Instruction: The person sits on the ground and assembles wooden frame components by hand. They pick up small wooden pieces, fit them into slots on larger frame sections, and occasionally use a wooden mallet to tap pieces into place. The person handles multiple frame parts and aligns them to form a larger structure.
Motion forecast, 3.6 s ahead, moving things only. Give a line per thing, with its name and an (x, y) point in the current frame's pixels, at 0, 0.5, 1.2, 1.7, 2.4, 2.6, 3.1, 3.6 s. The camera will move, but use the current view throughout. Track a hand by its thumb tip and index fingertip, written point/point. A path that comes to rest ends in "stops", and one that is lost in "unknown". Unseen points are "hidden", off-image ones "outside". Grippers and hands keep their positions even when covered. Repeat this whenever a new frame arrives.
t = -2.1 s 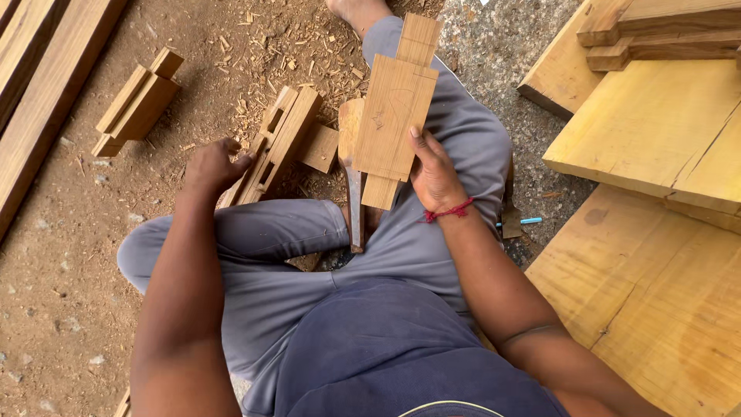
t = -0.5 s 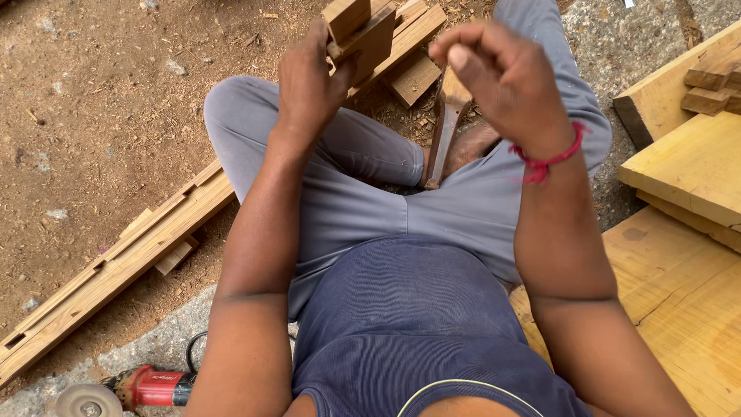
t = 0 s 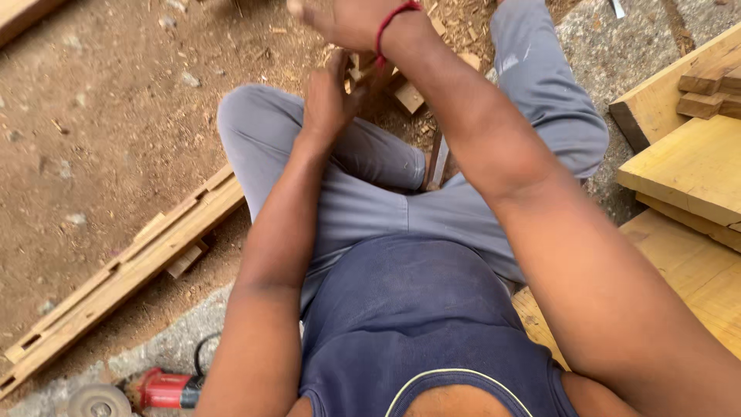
short wide wooden board with a tenon at each end: (364, 67) (377, 66) (377, 66) (377, 66) (365, 68) (363, 76) (359, 75) (336, 38)
long grooved wooden rail with mortises: (208, 189) (208, 189) (202, 118) (182, 112) stops
long narrow wooden rail with mortises: (220, 204) (220, 204) (220, 204) (220, 204) (220, 204) (220, 204) (209, 215) (191, 213)
left hand: (366, 74)/(351, 54) (243, 71)/(217, 47) (224, 120)/(202, 130) (231, 83)/(226, 76) (366, 89)/(349, 75) (350, 104)/(333, 87) (244, 181)/(233, 168) (249, 176)/(243, 174)

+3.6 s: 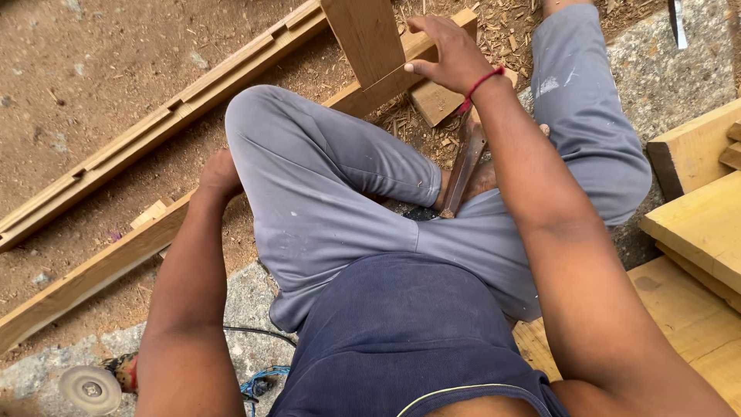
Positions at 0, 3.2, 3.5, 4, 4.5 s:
short wide wooden board with a tenon at each end: (362, 29) (380, 63) (381, 61) (375, 42) (373, 49)
long narrow wooden rail with mortises: (191, 208) (224, 197) (218, 198) stops
left hand: (255, 165)/(248, 161) (368, 52)/(349, 31) (370, 51)/(354, 27) (367, 48)/(351, 18) (365, 46)/(347, 15)
right hand: (409, 66)/(411, 22) (441, 63)/(425, 46) (432, 78)/(414, 56) (455, 66)/(450, 55) (453, 69)/(447, 61)

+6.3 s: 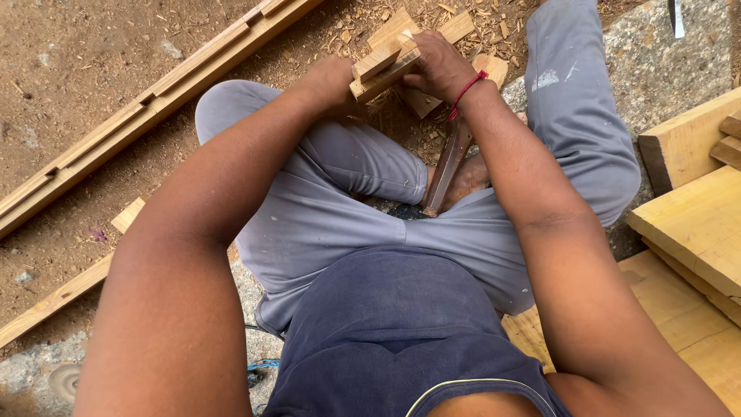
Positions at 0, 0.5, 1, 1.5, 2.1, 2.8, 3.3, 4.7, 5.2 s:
short wide wooden board with a tenon at each end: (386, 70) (388, 58) outside (539, 37) (589, 1) (450, 13) (402, 43) outside (360, 5)
long grooved wooden rail with mortises: (145, 109) (145, 109) (145, 109) (145, 109) (173, 127) (212, 174) (211, 175) (191, 175) (191, 175)
long narrow wooden rail with mortises: (101, 272) (159, 234) (201, 200) stops
left hand: (366, 111)/(357, 84) (376, 102)/(362, 70) (321, 30)/outside outside/(248, 19) (190, 138)/(175, 140) (213, 173)/(203, 169) (215, 177)/(201, 173) (373, 6)/outside (367, 35)/(354, 13)
right hand: (401, 80)/(392, 49) (392, 80)/(385, 59) (454, 63)/outside (544, 70)/outside (581, 25)/outside (419, 39)/outside (382, 68)/(411, 11) unknown

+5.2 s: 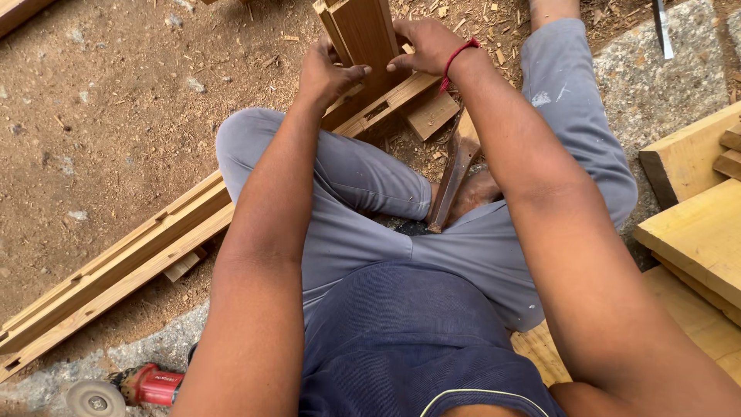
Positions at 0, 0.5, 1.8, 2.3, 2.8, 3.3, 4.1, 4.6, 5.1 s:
short wide wooden board with a tenon at each end: (364, 41) (369, 53) (433, 94) (432, 123) (416, 120) (413, 102) (408, 107) (401, 84) (389, 59)
long grooved wooden rail with mortises: (208, 197) (210, 201) (214, 224) (250, 206) (260, 197) (247, 177) (262, 170) (250, 159) (196, 153)
left hand: (371, 67)/(359, 47) (359, 85)/(358, 73) (263, 182)/(262, 173) (270, 188)/(254, 165) (279, 192)/(256, 165) (276, 179)/(241, 148) (281, 182)/(243, 155) (269, 171)/(231, 143) (205, 172)/(136, 154)
right hand: (386, 67)/(379, 25) (392, 81)/(382, 56) (444, 102)/(425, 97) (437, 84)/(426, 80) (396, 132)/(398, 100) (451, 92)/(443, 90) (420, 114)/(424, 91) (430, 85)/(429, 64) (440, 91)/(444, 39)

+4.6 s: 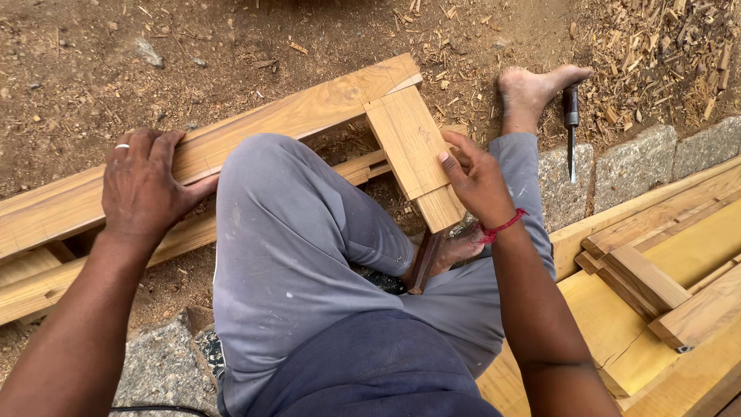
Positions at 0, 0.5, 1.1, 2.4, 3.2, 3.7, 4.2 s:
short wide wooden board with a tenon at each end: (410, 144) (448, 145) (436, 223) (439, 232) (436, 230) (432, 231) (433, 237)
long grooved wooden rail with mortises: (191, 159) (132, 160) (152, 268) (161, 255) (176, 253) stops
left hand: (225, 184)/(175, 135) (164, 188)/(60, 149) (411, 191)/(383, 108) (408, 153)/(373, 134) (412, 157)/(382, 132) (409, 163)/(384, 129) (408, 163)/(375, 136)
right hand: (441, 158)/(440, 135) (489, 194)/(500, 149) (452, 243)/(470, 202) (446, 249)/(475, 208) (448, 250)/(471, 206) (446, 247)/(465, 204) (456, 247)/(467, 206)

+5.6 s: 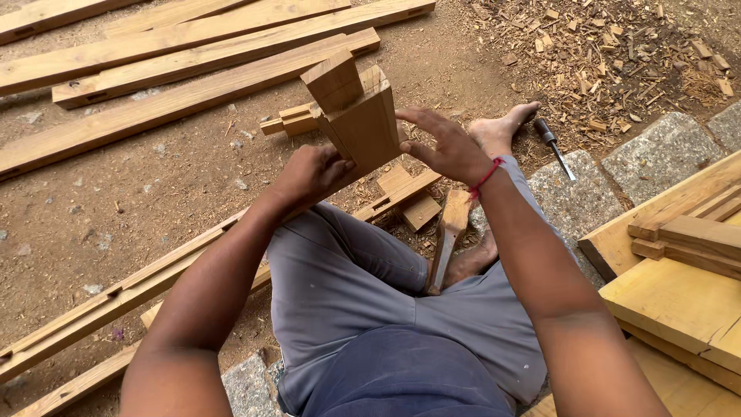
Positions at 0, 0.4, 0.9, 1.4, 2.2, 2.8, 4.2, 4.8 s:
short wide wooden board with a tenon at each end: (361, 125) (356, 123) (355, 122) (344, 128) (338, 134) (338, 134) (355, 156) (372, 136)
long grooved wooden rail with mortises: (203, 246) (209, 247) (211, 246) (244, 225) (329, 187) (331, 186) (335, 187) (234, 234)
left hand: (350, 165)/(354, 158) (350, 164)/(346, 153) (350, 163)/(347, 156) (346, 167)/(344, 159) (330, 173)/(333, 162) (330, 171)/(327, 166) (338, 186)/(323, 198) (349, 168)/(353, 156)
right hand: (401, 148)/(395, 115) (395, 147)/(387, 130) (393, 163)/(376, 133) (379, 163)/(362, 136) (380, 166)/(359, 116) (382, 160)/(373, 139) (388, 169)/(383, 148) (411, 153)/(408, 118)

